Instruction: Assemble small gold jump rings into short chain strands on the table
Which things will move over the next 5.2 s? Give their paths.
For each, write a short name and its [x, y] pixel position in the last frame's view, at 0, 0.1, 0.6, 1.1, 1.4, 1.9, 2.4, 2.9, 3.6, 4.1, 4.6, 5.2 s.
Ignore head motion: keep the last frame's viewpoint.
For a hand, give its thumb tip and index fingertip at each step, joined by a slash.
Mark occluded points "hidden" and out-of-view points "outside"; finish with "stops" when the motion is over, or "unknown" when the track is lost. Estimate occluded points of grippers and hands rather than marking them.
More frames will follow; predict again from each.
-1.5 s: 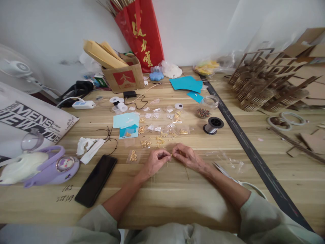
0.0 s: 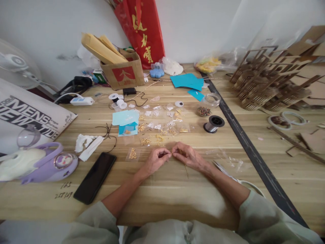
short gold chain strand: [171, 156] [171, 156] [171, 155] [170, 153] [170, 153] [169, 155] [167, 154] [167, 156] [165, 157] stops
left hand: [173, 155]/[171, 158] [173, 155]/[171, 158] [172, 155]/[171, 159] [171, 154]/[169, 158] [170, 154]/[168, 158] [166, 155]/[166, 158] [164, 156]/[165, 158] [164, 157]/[165, 160] [161, 158]/[161, 161] [158, 160]/[157, 164] stops

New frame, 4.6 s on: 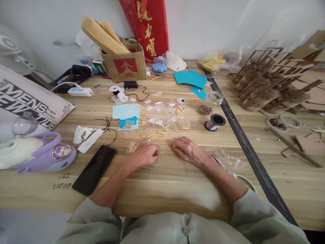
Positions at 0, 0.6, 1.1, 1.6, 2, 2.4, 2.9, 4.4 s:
short gold chain strand: [162, 154] [164, 152] [169, 150] [166, 152] [162, 154] [163, 154] [166, 150] [167, 149]
left hand: [156, 156]/[156, 157] [157, 155]/[158, 157] [167, 155]/[165, 155] [161, 158]/[161, 158] [158, 160]/[158, 161] [156, 158]/[155, 161] [163, 152]/[164, 154] [168, 152]/[166, 153]

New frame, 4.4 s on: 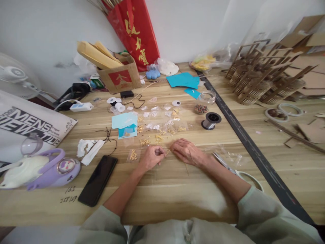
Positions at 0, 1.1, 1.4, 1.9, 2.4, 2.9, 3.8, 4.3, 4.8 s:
right hand: [174, 151]/[174, 154] [173, 151]/[173, 153] [172, 152]/[171, 153] [168, 154]/[169, 156] [168, 155]/[169, 156] [169, 153]/[168, 155] [169, 155]/[167, 156] [170, 153]/[168, 154] [171, 151]/[169, 153]

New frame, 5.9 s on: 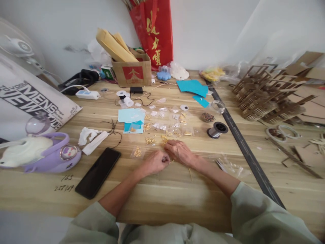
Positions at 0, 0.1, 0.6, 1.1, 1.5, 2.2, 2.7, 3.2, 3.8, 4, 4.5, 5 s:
left hand: [168, 162]/[169, 166] [168, 163]/[169, 166] [167, 162]/[169, 165] [168, 161]/[169, 165] [171, 159]/[170, 161] [174, 157]/[172, 158] [174, 157]/[172, 160] [173, 155]/[171, 157] stops
right hand: [168, 150]/[167, 152] [168, 151]/[167, 152] [169, 150]/[168, 152] [173, 151]/[174, 151] [174, 155]/[174, 155] [174, 156]/[175, 157] [173, 157]/[174, 157] [174, 155]/[175, 155] [173, 155]/[174, 157] stops

